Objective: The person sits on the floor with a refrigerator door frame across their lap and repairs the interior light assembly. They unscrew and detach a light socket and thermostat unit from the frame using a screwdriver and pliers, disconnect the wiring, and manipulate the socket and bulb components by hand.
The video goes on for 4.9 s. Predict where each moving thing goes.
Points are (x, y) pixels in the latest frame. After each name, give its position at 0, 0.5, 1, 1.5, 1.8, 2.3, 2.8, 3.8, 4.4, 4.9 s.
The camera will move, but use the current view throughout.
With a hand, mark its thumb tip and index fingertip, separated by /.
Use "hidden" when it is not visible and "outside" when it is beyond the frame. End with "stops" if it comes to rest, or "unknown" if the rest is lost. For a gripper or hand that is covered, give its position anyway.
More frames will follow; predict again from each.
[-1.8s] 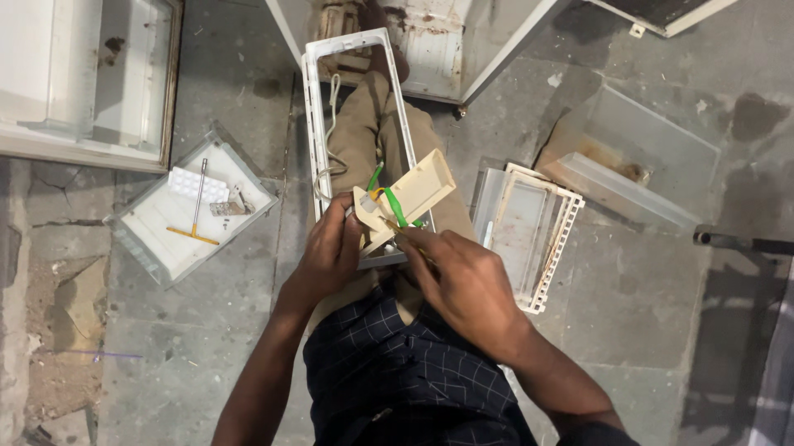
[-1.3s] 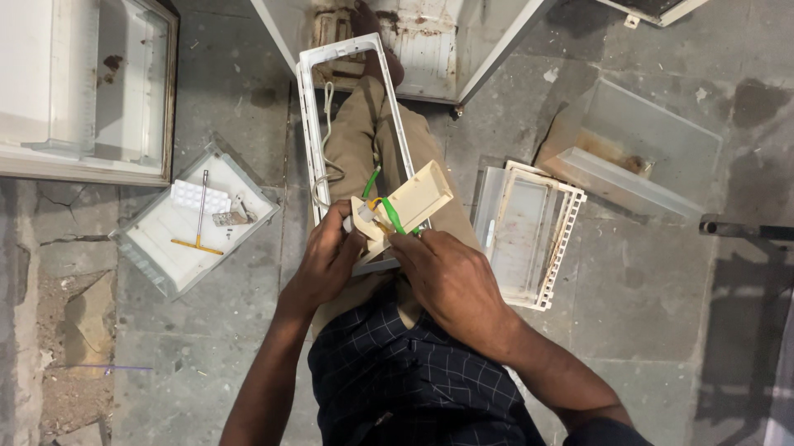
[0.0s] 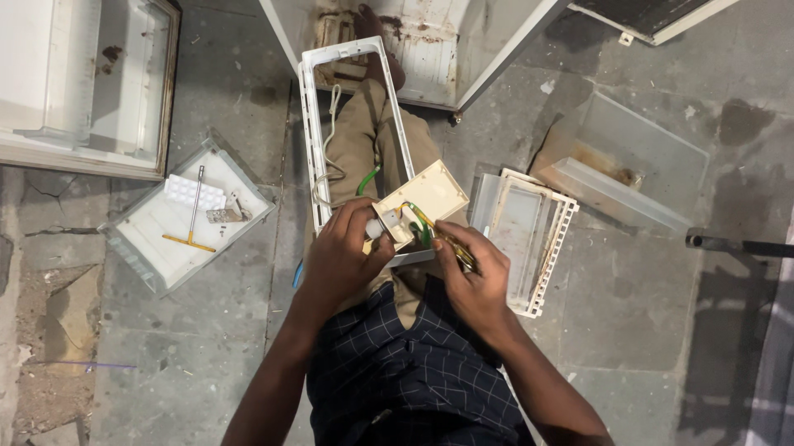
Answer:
cream plastic light bracket: (419, 204) (421, 202) (419, 202) (406, 207) (400, 200) (394, 197) (394, 181) (391, 256) (388, 242) (381, 233)
grey light socket with green wires: (375, 228) (384, 227) (383, 222) (377, 216) (363, 210) (352, 204) (348, 204) (389, 231) (381, 220) (359, 210)
small clear light bulb: hidden hidden (365, 236) (352, 228) (337, 217) (322, 213) (320, 218) (360, 236) (353, 220) (327, 204)
yellow tester screwdriver: (447, 242) (438, 212) (438, 209) (438, 198) (454, 185) (454, 203) (495, 150) (410, 186) (404, 170) (390, 172)
left hand: (387, 238)/(375, 212) (394, 237)/(381, 212) (387, 235)/(375, 215) (378, 227)/(365, 208) (361, 220)/(354, 204) (347, 214)/(343, 198) (350, 217)/(339, 197) (377, 243)/(383, 222) (377, 234)/(373, 209) (350, 213)/(352, 193)
right hand: (434, 243)/(437, 224) (430, 218)/(432, 199) (431, 212)/(432, 196) (431, 205)/(433, 184) (446, 191)/(451, 174) (443, 227)/(440, 213) (468, 188)/(474, 171) (390, 246)/(390, 194) (403, 194)/(394, 194) (384, 198)/(384, 193)

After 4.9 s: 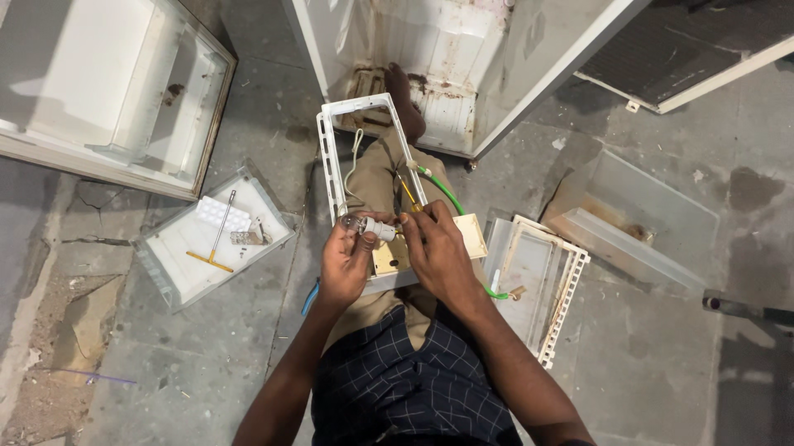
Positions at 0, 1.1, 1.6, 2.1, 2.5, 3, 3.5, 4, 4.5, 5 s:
cream plastic light bracket: (399, 253) (408, 241) (434, 227) (437, 229) (434, 224) (423, 231) (422, 241) (421, 223) (411, 246) (404, 249)
grey light socket with green wires: (381, 230) (382, 226) (375, 230) (371, 230) (371, 229) (373, 227) (358, 224) (349, 229) (398, 217) (400, 217)
small clear light bulb: (352, 223) (359, 216) (351, 225) (348, 224) (348, 221) (349, 217) (333, 214) (324, 212) (405, 208) (423, 217)
yellow tester screwdriver: (412, 198) (438, 200) (504, 207) (496, 247) (528, 211) (444, 186) (436, 202) (458, 199) (444, 213) (438, 204)
left hand: (373, 233)/(376, 215) (378, 227)/(377, 214) (373, 231)/(370, 216) (369, 230)/(367, 217) (368, 228)/(367, 216) (367, 228)/(368, 214) (348, 224)/(354, 211) (334, 222)/(343, 213) (407, 221)/(406, 194) (403, 228)/(406, 201)
right hand: (405, 220)/(405, 217) (418, 259)/(420, 208) (489, 225)/(485, 208) (485, 274)/(486, 259) (487, 252)/(498, 212) (424, 249)/(426, 195) (437, 267)/(423, 210) (445, 245)/(441, 207) (437, 257)/(429, 226) (414, 220)/(424, 213)

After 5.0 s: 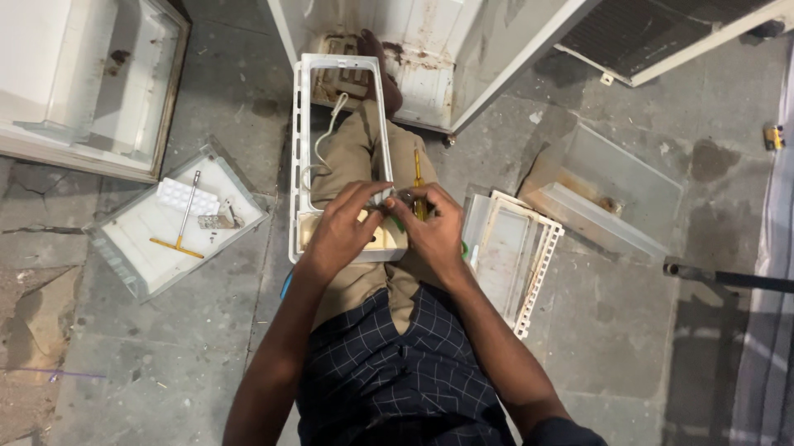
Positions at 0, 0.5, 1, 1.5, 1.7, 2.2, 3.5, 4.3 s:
left hand: (385, 211)/(387, 182) (390, 209)/(392, 188) (390, 209)/(394, 188) (371, 218)/(380, 194) (368, 211)/(377, 188) (381, 213)/(382, 190) stops

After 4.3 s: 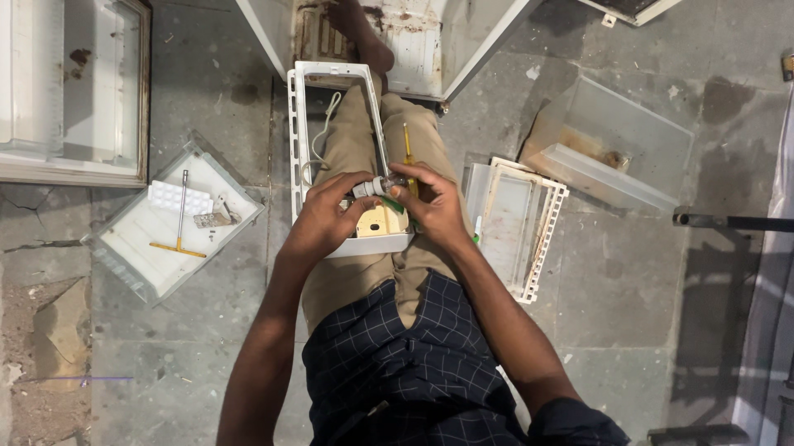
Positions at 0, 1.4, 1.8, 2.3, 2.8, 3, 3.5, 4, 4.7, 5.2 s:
small clear light bulb: (396, 182) (396, 180) (396, 179) (397, 181) (396, 181) (397, 180) (405, 173) (417, 169) (402, 183) (398, 182)
yellow tester screwdriver: (409, 161) (416, 155) (418, 153) (415, 157) (417, 156) (413, 161) (430, 141) (430, 139) (421, 159) (415, 163)
right hand: (394, 189)/(392, 169) (398, 186)/(401, 156) (397, 184)/(402, 155) (396, 186)/(400, 159) (398, 186)/(401, 162) (396, 183)/(397, 162) (420, 174)/(416, 156) (432, 168)/(424, 154) (400, 191)/(404, 173) (394, 185)/(400, 173)

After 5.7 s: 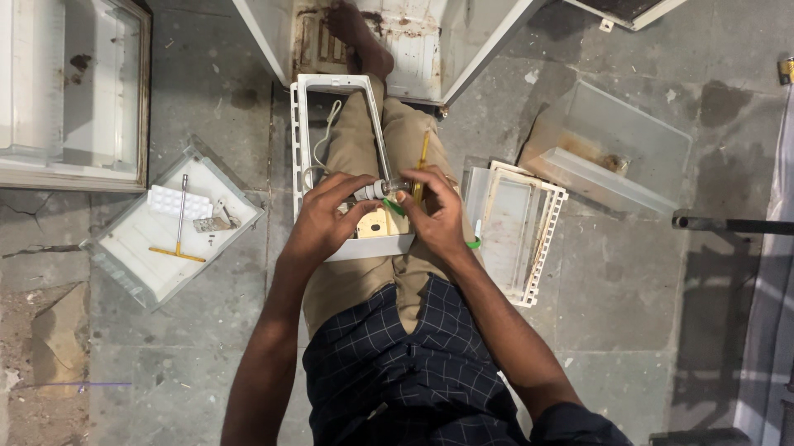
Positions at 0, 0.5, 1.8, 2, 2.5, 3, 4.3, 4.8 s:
yellow tester screwdriver: (422, 164) (419, 162) (417, 164) (417, 163) (417, 161) (421, 160) (408, 172) (408, 171)

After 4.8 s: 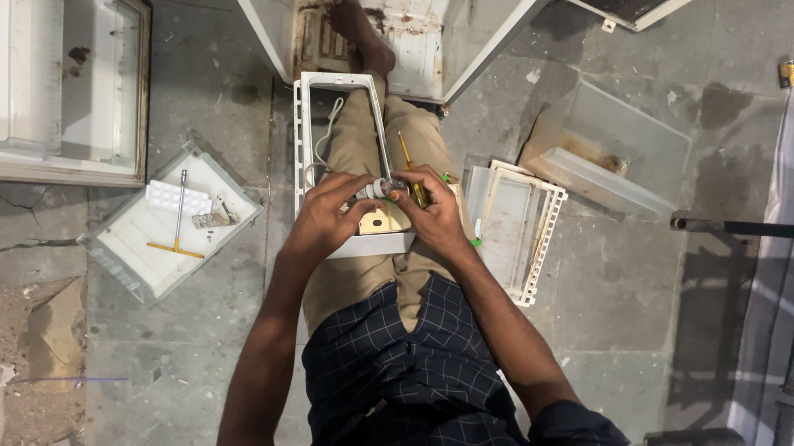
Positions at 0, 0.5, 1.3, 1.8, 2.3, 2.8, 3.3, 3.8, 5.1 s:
cream plastic light bracket: (386, 219) (386, 219) (386, 219) (386, 219) (388, 203) (385, 205) (393, 205) (397, 214) (396, 222)
grey light socket with green wires: (372, 190) (372, 191) (374, 191) (376, 192) (342, 180) (353, 189) (363, 195) (387, 200) (394, 207)
small clear light bulb: (395, 188) (394, 188) (396, 187) (397, 189) (319, 168) (326, 197) (336, 197) (361, 203) (368, 212)
yellow tester screwdriver: (411, 168) (410, 169) (408, 165) (412, 167) (438, 149) (435, 150) (433, 171) (444, 174) (421, 172)
left hand: (376, 206)/(373, 180) (376, 205)/(372, 181) (378, 206)/(374, 181) (378, 207)/(375, 181) (354, 193)/(346, 174) (362, 201)/(347, 183) (370, 206)/(361, 186) (388, 213)/(383, 190) (394, 226)/(387, 204)
right hand: (392, 195)/(395, 175) (392, 193)/(395, 177) (392, 196)/(393, 174) (396, 194)/(398, 170) (424, 177)/(415, 162) (421, 184)/(416, 162) (416, 214)/(421, 189) (433, 201)/(439, 195) (413, 229)/(406, 184)

